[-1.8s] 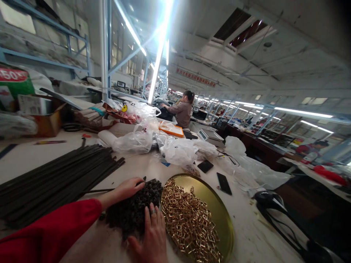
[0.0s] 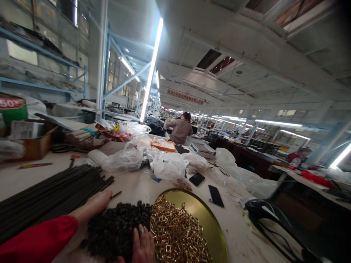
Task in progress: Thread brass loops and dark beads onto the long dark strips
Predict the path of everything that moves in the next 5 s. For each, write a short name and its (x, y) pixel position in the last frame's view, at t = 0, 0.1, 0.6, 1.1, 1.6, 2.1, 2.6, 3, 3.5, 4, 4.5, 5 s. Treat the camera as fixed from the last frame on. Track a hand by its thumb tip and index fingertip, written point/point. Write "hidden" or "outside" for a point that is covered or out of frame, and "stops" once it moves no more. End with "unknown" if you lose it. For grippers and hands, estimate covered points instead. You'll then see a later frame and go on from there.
long dark strip: (116, 195) (122, 197) outside outside outside outside outside outside outside outside outside outside
brass buckle loop: hidden hidden hidden hidden hidden hidden hidden hidden hidden (165, 257) outside outside
left hand: (111, 197)/(115, 199) (112, 200)/(116, 201) outside outside outside outside outside outside outside outside outside outside

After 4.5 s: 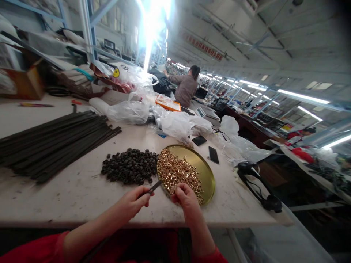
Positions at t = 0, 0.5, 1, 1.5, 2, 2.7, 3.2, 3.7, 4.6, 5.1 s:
long dark strip: (151, 191) (138, 192) (139, 201) (136, 205) (137, 203) (145, 202) (137, 209) (132, 219) (132, 214) (132, 215)
brass buckle loop: (173, 191) (147, 198) (147, 201) (143, 208) (152, 196) (137, 212) (133, 210) (133, 216) (138, 211) (134, 216)
left hand: (152, 195)/(150, 200) (145, 197)/(141, 201) (146, 204)/(143, 211) (142, 210)/(142, 213) (138, 205)/(136, 215) (140, 211)/(136, 216) (137, 211)/(131, 215) (134, 218)/(131, 221) (138, 214)/(138, 216) (132, 214)/(138, 201)
right hand: (175, 187)/(175, 191) (153, 195)/(148, 204) (150, 198)/(147, 199) (143, 205)/(143, 205) (153, 197)/(155, 192) (141, 205)/(138, 207) (143, 212)/(134, 209) (135, 223)/(136, 223) (142, 218)/(136, 211) (141, 211)/(140, 205)

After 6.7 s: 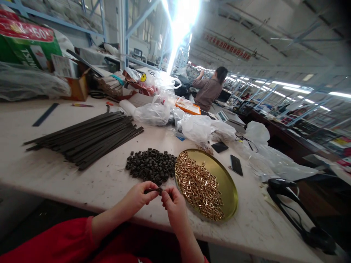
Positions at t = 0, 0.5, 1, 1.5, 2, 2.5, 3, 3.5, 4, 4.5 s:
long dark strip: (154, 191) (152, 196) (150, 199) (148, 202) (152, 200) (154, 212) (151, 209) (152, 207) (154, 206) (151, 212)
brass buckle loop: hidden hidden hidden hidden hidden hidden hidden (158, 205) (160, 204) (156, 214)
dark ring bead: (161, 191) (158, 195) (158, 202) (157, 202) (162, 202) (159, 213) (158, 210) (162, 203) hidden hidden
left hand: (160, 192)/(158, 193) (158, 198)/(156, 198) (155, 202)/(156, 203) (151, 204)/(154, 205) (155, 203)/(155, 208) (155, 215)/(154, 220) (155, 214)/(154, 220) (153, 211)/(160, 200) (155, 207)/(160, 191) (156, 214)/(157, 195)
right hand: (163, 192)/(163, 197) (161, 198)/(161, 204) (157, 206)/(158, 210) (158, 207)/(156, 207) (162, 207)/(157, 200) (161, 213)/(154, 207) (161, 210)/(157, 211) (160, 205)/(161, 206) (161, 208)/(160, 207) (160, 211)/(157, 203)

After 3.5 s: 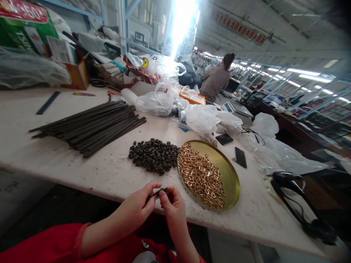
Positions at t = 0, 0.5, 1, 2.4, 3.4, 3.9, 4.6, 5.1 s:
long dark strip: (154, 194) (156, 193) (153, 199) (158, 206) (160, 213) (159, 214) (153, 217) (152, 221)
brass buckle loop: (160, 192) (162, 192) (158, 200) (171, 205) (168, 210) (166, 212) (165, 216) hidden
dark ring bead: (164, 191) hidden hidden (158, 207) (158, 210) (158, 212) hidden hidden
left hand: (155, 198)/(162, 188) (157, 194)/(162, 180) (157, 201)/(158, 183) (159, 211)/(157, 211) (161, 213)/(162, 215) (160, 215)/(156, 213) (152, 217)/(152, 217) (145, 225)/(147, 226)
right hand: (162, 193)/(163, 194) (162, 195)/(161, 195) (162, 198)/(158, 191) (163, 201)/(163, 206) (167, 208)/(160, 210) (162, 213)/(161, 212) (160, 217)/(158, 216) (158, 228)/(152, 222)

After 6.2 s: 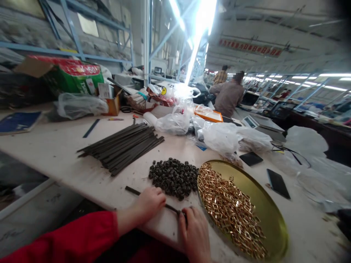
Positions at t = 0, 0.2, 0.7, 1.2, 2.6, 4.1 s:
long dark strip: (166, 205) (155, 198) stops
long dark strip: hidden hidden (138, 144) (161, 216) (164, 236) (177, 232)
dark ring bead: hidden hidden hidden (194, 213) (204, 221) (192, 227)
left hand: (164, 198)/(161, 202) (150, 159)/(149, 162) (136, 145)/(137, 146) (160, 219)/(164, 216) (174, 234)/(183, 233) (175, 233)/(167, 252)
right hand: (183, 214)/(182, 214) (182, 214)/(184, 207) (185, 215)/(186, 208) (194, 210)/(190, 208) (207, 220)/(204, 215) (194, 227)/(192, 222)

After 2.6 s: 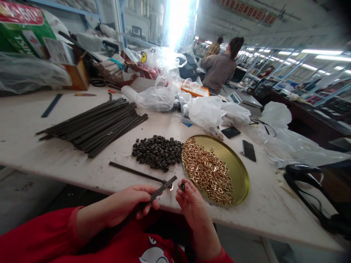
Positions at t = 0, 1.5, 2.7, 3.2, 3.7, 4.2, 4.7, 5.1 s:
long dark strip: (144, 204) (158, 198) (164, 186) (163, 178) (157, 182) (155, 182) (154, 181) (154, 184)
brass buckle loop: hidden hidden (190, 165) (184, 173) (168, 187) (164, 185) (163, 190) (161, 192)
dark ring bead: (183, 186) (172, 193) hidden hidden hidden hidden hidden hidden
left hand: (154, 201)/(163, 199) (156, 200)/(149, 215) (162, 188)/(160, 197) (167, 182)/(160, 191) (169, 185)/(161, 192) (164, 186)/(161, 188) (163, 185)/(162, 189) (163, 190)/(158, 197)
right hand: (185, 185)/(183, 182) (174, 192)/(173, 189) (194, 165)/(193, 164) (189, 172)/(187, 172) (168, 190)/(170, 185) (167, 187)/(164, 187) (166, 188)/(166, 188) (163, 194)/(162, 192)

